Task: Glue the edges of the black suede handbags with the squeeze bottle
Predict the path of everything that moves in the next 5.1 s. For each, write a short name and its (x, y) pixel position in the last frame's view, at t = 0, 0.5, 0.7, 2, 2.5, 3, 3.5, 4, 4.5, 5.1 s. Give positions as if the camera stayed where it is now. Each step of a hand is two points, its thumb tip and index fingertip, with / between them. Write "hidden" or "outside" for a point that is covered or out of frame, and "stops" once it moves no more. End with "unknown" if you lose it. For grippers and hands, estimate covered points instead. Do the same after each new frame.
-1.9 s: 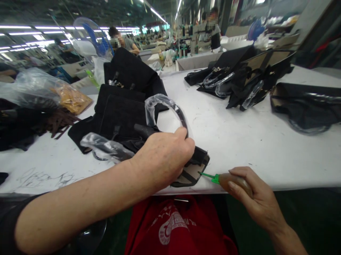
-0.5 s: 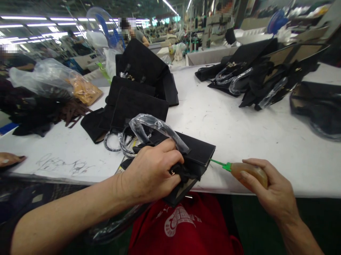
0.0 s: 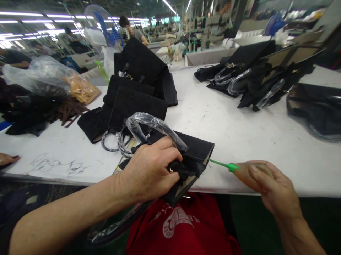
black suede handbag: (175, 161) (175, 162) (176, 162) (177, 166) (178, 166) (178, 167) (179, 167) (178, 166) stops
glue squeeze bottle with green nozzle: (250, 174) (242, 175) (242, 175) (239, 178) (247, 181) (240, 195) (241, 200) (242, 198) (243, 210) (245, 230)
left hand: (167, 167)/(178, 164) (168, 167)/(178, 164) (170, 170)/(180, 168) (171, 182)/(178, 180) (170, 182)/(178, 180) (171, 182)/(179, 179) (173, 181)/(179, 178) (174, 182)/(180, 178) (175, 182)/(182, 178) (178, 182)/(183, 178)
right hand: (250, 167)/(248, 165) (241, 170)/(238, 166) (241, 172)/(240, 168) (240, 175)/(239, 175) (244, 175)/(242, 173) (237, 187)/(233, 183) (239, 194)/(235, 186) (241, 195)/(237, 189) (243, 210)/(237, 199) (239, 216)/(233, 202)

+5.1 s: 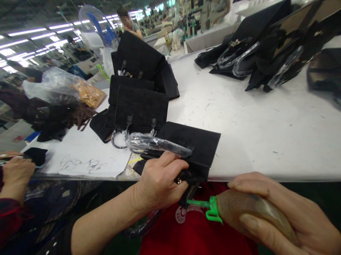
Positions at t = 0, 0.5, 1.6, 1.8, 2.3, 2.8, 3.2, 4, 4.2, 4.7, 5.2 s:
black suede handbag: (182, 154) (182, 154) (194, 133) (193, 124) (199, 128) (192, 133) (167, 144) (169, 144) (168, 149) (164, 151) (158, 147)
glue squeeze bottle with green nozzle: (251, 215) (251, 214) (338, 133) (331, 94) (243, 90) (258, 80) (235, 96) (209, 110) (206, 113) (237, 101) (228, 122)
left hand: (182, 172)/(187, 168) (181, 172)/(186, 169) (196, 148)/(186, 140) (178, 149)/(176, 143) (188, 173)/(182, 167) (181, 145)/(183, 146) (186, 134)/(196, 112) (158, 117)/(154, 125) (180, 132)/(158, 112) (160, 127)/(158, 132) (161, 114)/(160, 118)
right hand: (244, 202)/(238, 188) (243, 205)/(236, 190) (340, 125)/(329, 110) (340, 83)/(330, 73) (246, 67)/(232, 82) (263, 59)/(243, 71) (243, 76)/(229, 83) (213, 92)/(201, 99) (209, 85)/(192, 95) (247, 83)/(235, 81) (236, 108)/(229, 112)

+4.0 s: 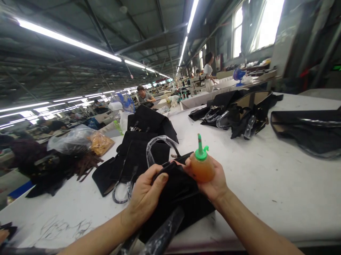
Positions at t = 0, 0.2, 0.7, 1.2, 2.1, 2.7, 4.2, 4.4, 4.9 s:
black suede handbag: (175, 198) (174, 204) (170, 206) (165, 201) (160, 218) (189, 209) (191, 203) stops
glue squeeze bottle with green nozzle: (202, 166) (199, 171) (219, 162) (219, 175) (254, 181) (300, 211) (265, 198) (264, 204) (260, 203)
left hand: (167, 174)/(162, 180) (183, 185)/(165, 167) (168, 182)/(166, 186) (169, 171)/(166, 172) (182, 179)/(183, 175) (231, 189)/(215, 174) (226, 181)/(219, 178) stops
right hand: (203, 153)/(195, 159) (199, 152)/(188, 159) (222, 150)/(214, 150) (222, 163)/(218, 167) (255, 165)/(244, 167) (302, 193)/(285, 190) (265, 195)/(266, 194) (263, 200)/(263, 198) (259, 197)/(259, 197)

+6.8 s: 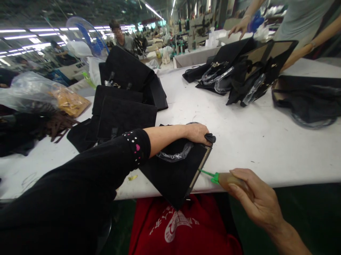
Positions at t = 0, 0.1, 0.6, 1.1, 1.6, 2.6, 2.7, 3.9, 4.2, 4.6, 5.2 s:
black suede handbag: (176, 164) (176, 165) (176, 163) (172, 157) (180, 143) (181, 149) (181, 148) (181, 149) stops
glue squeeze bottle with green nozzle: (232, 183) (228, 189) (227, 197) (233, 185) (236, 164) (236, 157) (234, 159) (230, 166) (233, 169) (235, 172) (239, 169)
left hand: (211, 146)/(203, 142) (211, 146)/(203, 142) (210, 145)/(203, 141) (206, 132)/(196, 131) (206, 126)/(198, 126) (202, 129)/(201, 135) (202, 128)/(201, 134) (201, 130)/(202, 135) (202, 133)/(203, 133) (203, 133)/(203, 133) (199, 139)/(199, 140)
right hand: (233, 185)/(231, 177) (232, 188)/(229, 179) (229, 196)/(226, 186) (232, 187)/(230, 176) (235, 165)/(235, 157) (235, 154)/(233, 157) (234, 154)/(233, 159) (232, 161)/(230, 165) (233, 165)/(232, 166) (235, 166)/(233, 166) (238, 168)/(235, 165)

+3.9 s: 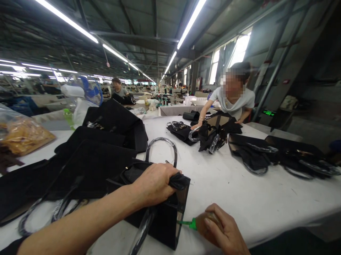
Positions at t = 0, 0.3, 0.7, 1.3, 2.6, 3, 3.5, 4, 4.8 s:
black suede handbag: (157, 205) (156, 204) (156, 205) (155, 207) (147, 219) (137, 238) (134, 248) (132, 248) (134, 251)
glue squeeze bottle with green nozzle: (206, 224) (209, 227) (212, 231) (214, 227) (213, 242) (212, 242) outside outside outside
left hand: (177, 183)/(178, 187) (178, 185)/(179, 185) (179, 186)/(179, 185) (174, 193)/(175, 193) (165, 210)/(166, 214) (152, 235)/(166, 225) (150, 242)/(164, 224) (148, 249)/(162, 226) outside/(159, 235)
right hand: (207, 217)/(207, 221) (209, 221)/(208, 223) (211, 223)/(210, 223) (213, 226)/(211, 222) (212, 239)/(210, 235) (212, 238)/(210, 236) (213, 253)/(210, 244) (213, 253)/(211, 250) (216, 254)/(214, 249)

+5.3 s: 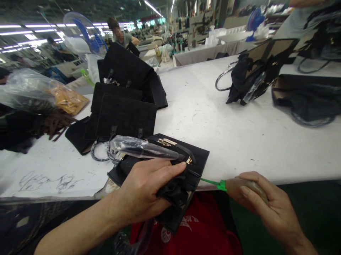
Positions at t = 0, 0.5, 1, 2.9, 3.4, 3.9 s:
glue squeeze bottle with green nozzle: (244, 191) (238, 198) (237, 199) hidden hidden (249, 216)
left hand: (174, 181)/(188, 167) (173, 183)/(187, 169) (175, 184)/(186, 169) (174, 187)/(182, 169) (172, 186)/(185, 169) (168, 178)/(180, 162)
right hand: (242, 187)/(239, 182) (238, 192)/(234, 187) (242, 198)/(237, 193) unknown

